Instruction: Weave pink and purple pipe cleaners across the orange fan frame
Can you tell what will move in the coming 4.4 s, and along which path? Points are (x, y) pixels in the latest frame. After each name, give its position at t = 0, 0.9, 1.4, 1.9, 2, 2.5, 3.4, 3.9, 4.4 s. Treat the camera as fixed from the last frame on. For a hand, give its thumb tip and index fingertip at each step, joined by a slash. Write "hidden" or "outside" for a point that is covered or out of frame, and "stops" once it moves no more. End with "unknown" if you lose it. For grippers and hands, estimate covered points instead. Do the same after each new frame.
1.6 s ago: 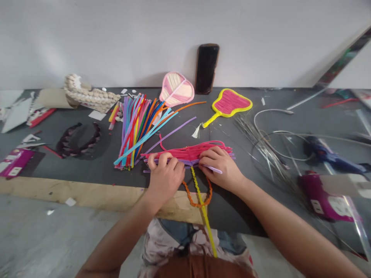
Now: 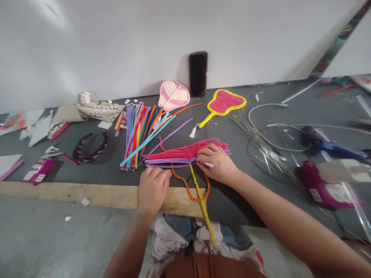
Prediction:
purple pipe cleaner: (185, 165) (187, 164) (189, 165) (189, 162) (188, 160) (191, 160) (190, 161) (190, 163) (191, 158)
left hand: (169, 173)/(172, 172) (178, 171)/(179, 168) (179, 174)/(182, 164) (184, 163)/(182, 163) (186, 163)/(184, 162) (188, 163)/(189, 164) (186, 160)/(188, 163) (188, 163)/(189, 164) (182, 158)/(183, 163)
right hand: (198, 161)/(197, 164) (197, 161)/(196, 164) (198, 161)/(196, 164) (198, 161)/(197, 164) (197, 161)/(197, 164) (197, 160)/(197, 163) (193, 163)/(189, 164) (192, 162)/(189, 166) (197, 160)/(193, 160)

